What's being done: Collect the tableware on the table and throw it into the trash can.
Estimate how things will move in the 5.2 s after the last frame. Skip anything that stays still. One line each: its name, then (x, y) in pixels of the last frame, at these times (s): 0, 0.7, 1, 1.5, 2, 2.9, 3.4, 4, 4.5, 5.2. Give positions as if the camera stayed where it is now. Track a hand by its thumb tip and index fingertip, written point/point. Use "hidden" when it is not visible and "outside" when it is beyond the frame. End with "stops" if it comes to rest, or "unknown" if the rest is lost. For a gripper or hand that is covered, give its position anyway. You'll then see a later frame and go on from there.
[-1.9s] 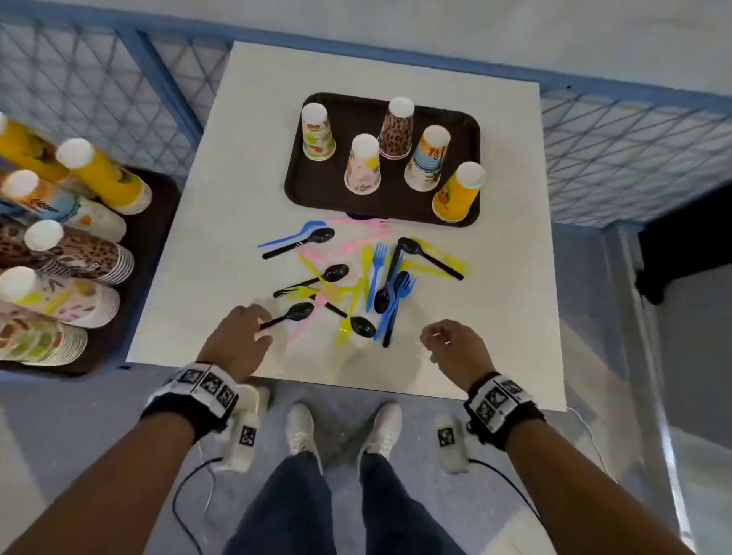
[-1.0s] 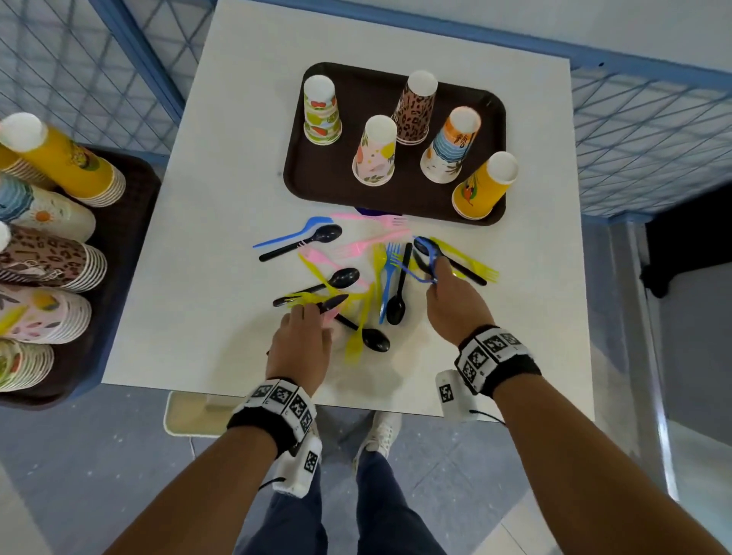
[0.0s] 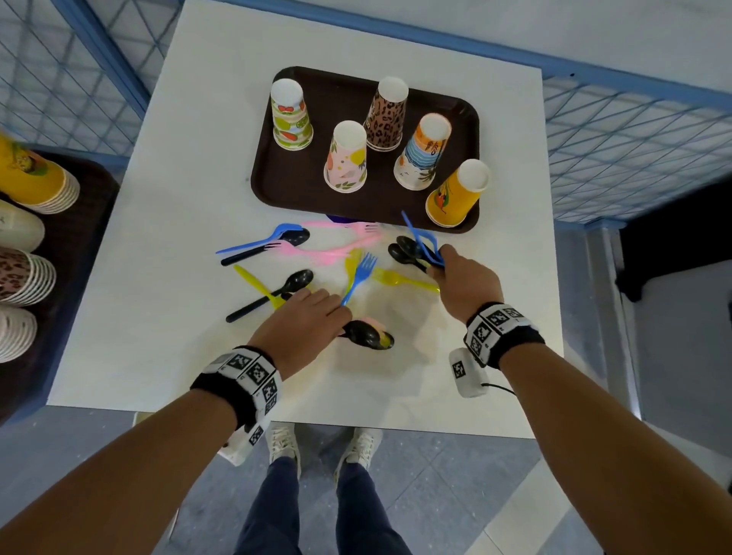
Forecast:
bunch of mostly black and yellow plastic cutlery: (359, 333) (260, 283) (284, 281) (268, 271) (285, 277) (367, 279) (364, 318) (323, 353) (257, 228) (253, 276)
bunch of mostly blue and black plastic cutlery: (421, 248) (409, 250) (420, 248) (411, 266) (405, 267) (432, 256) (421, 246) (332, 260) (354, 258) (344, 249)
left hand: (339, 325)/(337, 324) (242, 301)/(249, 280) (262, 288)/(260, 282) (244, 287)/(245, 279) (268, 294)/(259, 286) (344, 288)/(338, 277) (321, 321)/(340, 297) (295, 373)/(294, 354) (237, 249)/(230, 231) (223, 306)/(213, 278)
right hand: (432, 266)/(443, 261) (427, 270)/(438, 259) (431, 262)/(443, 255) (424, 281)/(426, 271) (411, 283)/(419, 284) (429, 273)/(437, 283) (421, 265)/(423, 260) (341, 271)/(342, 259) (368, 270)/(369, 261) (352, 261)/(365, 254)

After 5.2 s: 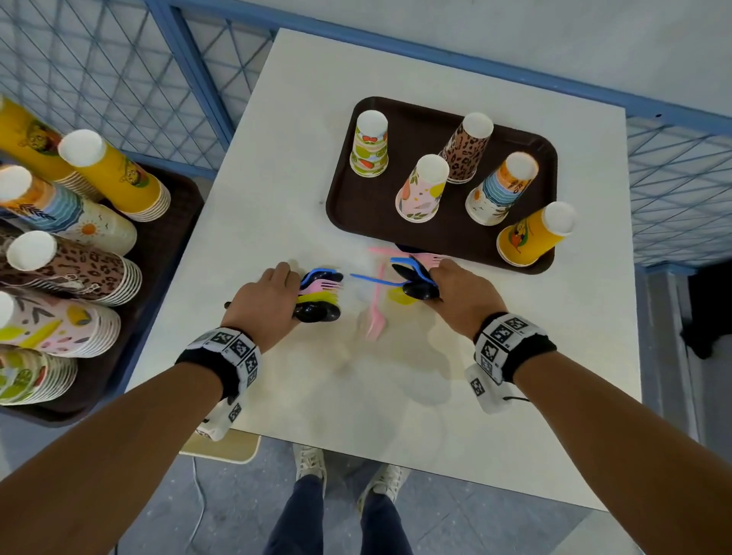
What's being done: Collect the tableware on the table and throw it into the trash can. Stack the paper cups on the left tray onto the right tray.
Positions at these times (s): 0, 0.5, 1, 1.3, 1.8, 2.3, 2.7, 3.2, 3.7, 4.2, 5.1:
bunch of mostly black and yellow plastic cutlery: (317, 296) (363, 324) (390, 320) (379, 307) (242, 377) (160, 471) (226, 434) (224, 423) stops
bunch of mostly blue and black plastic cutlery: (412, 279) (397, 251) (425, 260) (433, 273) (323, 359) (211, 458) (236, 419) stops
green fruit-print cup stack: (33, 377) (33, 377) (33, 377) (33, 377) (33, 377) (33, 377) (33, 377) (33, 377) (33, 377) (33, 377) (2, 362)
green fruit-print cup stack: hidden hidden hidden hidden (25, 310) (25, 310) (25, 310) (25, 310) (25, 310) (25, 310) outside
left hand: (288, 325)/(282, 296) (322, 319)/(350, 302) (351, 327)/(369, 308) (362, 339)/(359, 316) (230, 429)/(231, 412) (125, 497)/(141, 501) (217, 452)/(216, 461) (206, 438)/(215, 437) (159, 466)/(165, 461) outside outside
right hand: (420, 293)/(432, 287) (415, 267)/(418, 259) (432, 293)/(442, 287) (442, 308)/(446, 310) (292, 432)/(296, 437) (182, 509)/(183, 492) (218, 441)/(232, 450) (213, 438)/(223, 438) (166, 467)/(166, 462) outside outside/(1, 345)

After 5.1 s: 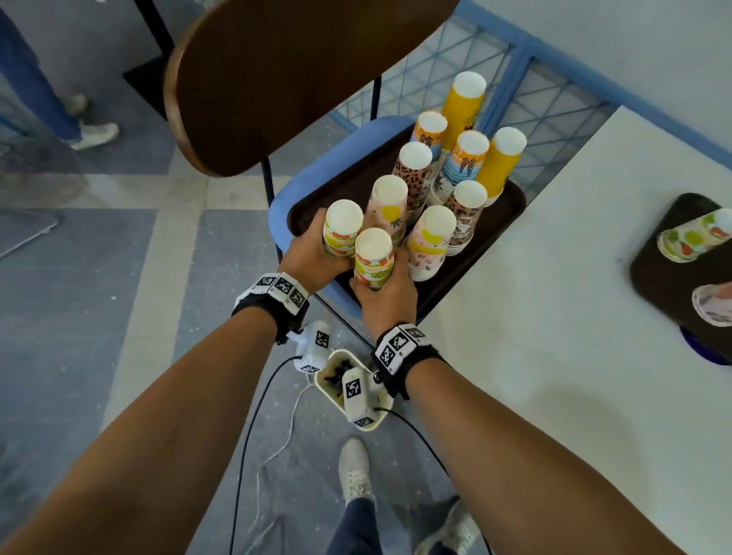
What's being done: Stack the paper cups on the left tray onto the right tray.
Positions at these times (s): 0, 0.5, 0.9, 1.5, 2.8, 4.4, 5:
green fruit-print cup stack: (373, 257) (487, 281) outside outside (702, 235) stops
green fruit-print cup stack: (342, 229) (393, 263) (624, 288) outside outside outside outside
left hand: (362, 259)/(338, 216) (454, 304)/(422, 237) (728, 364)/(715, 279) outside outside unknown
right hand: (353, 277)/(388, 247) (462, 310)/(500, 263) (731, 365)/outside outside unknown

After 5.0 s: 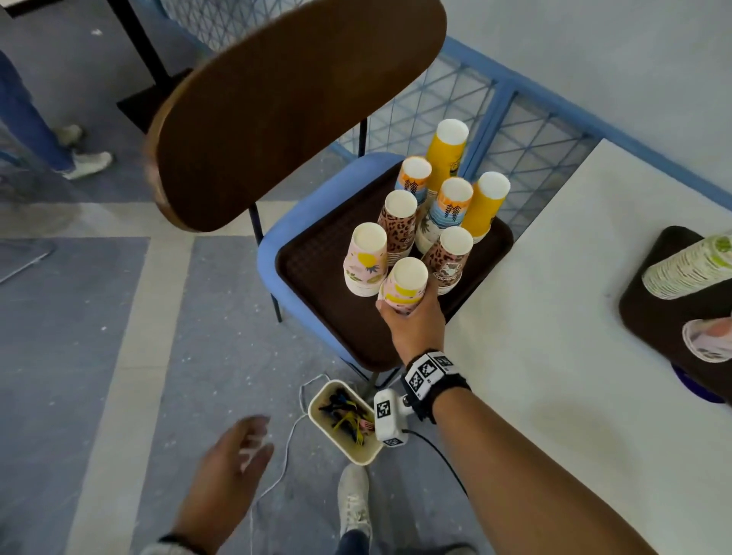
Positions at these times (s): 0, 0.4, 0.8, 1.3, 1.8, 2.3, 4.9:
pink lemon-print cup stack: (409, 280) (404, 281) (411, 281) (513, 294) outside outside outside
pink lemon-print cup stack: (366, 259) (367, 253) (371, 254) (440, 279) outside outside outside

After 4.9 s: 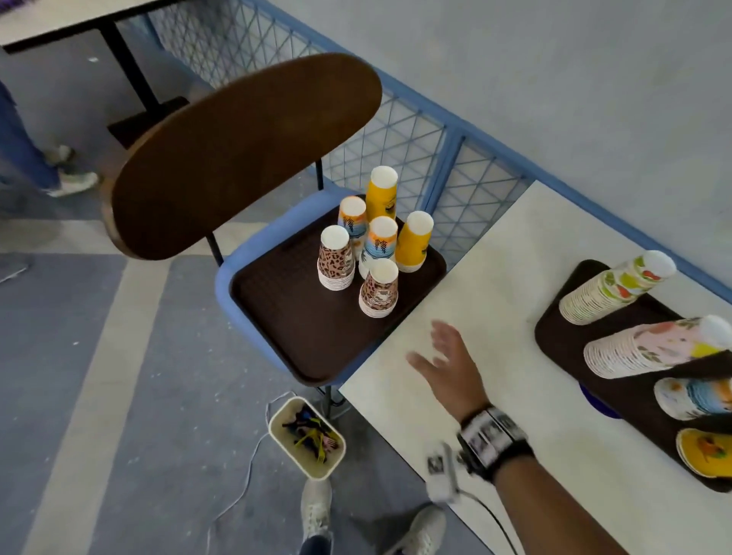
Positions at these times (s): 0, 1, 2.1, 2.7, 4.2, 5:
leopard-print cup stack: (380, 287) (374, 284) (384, 280) (615, 357) (719, 326) (708, 318)
leopard-print cup stack: (335, 257) (335, 257) (348, 253) (552, 323) outside outside
left hand: outside (248, 428)/(247, 396) (362, 281)/(344, 248) (556, 375)/(539, 314) outside outside
right hand: (409, 355)/(428, 324) (354, 301)/(383, 273) (362, 296)/(392, 271) (577, 383)/(621, 350) (706, 334)/outside (693, 330)/outside

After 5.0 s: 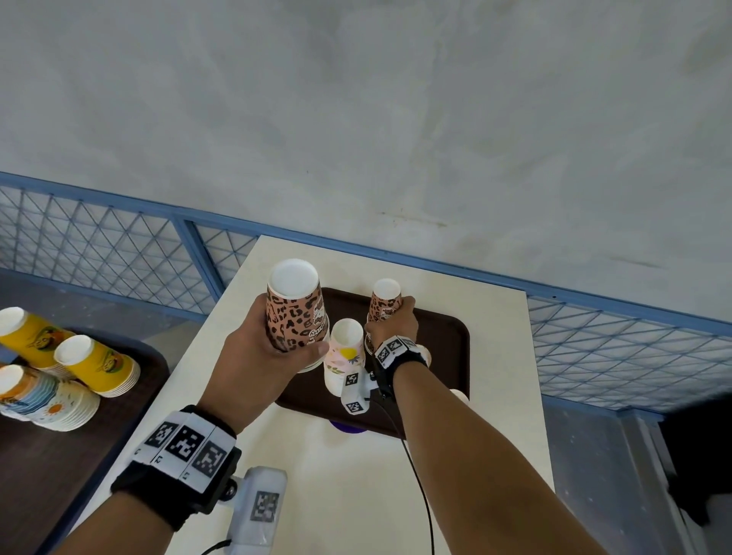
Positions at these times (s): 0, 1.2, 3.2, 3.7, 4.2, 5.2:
leopard-print cup stack: (384, 307) (385, 325) stops
leopard-print cup stack: (296, 310) hidden (391, 303) stops
blue and orange beach-print cup stack: (49, 399) (49, 399) (49, 399) (49, 399) (48, 400) (42, 412)

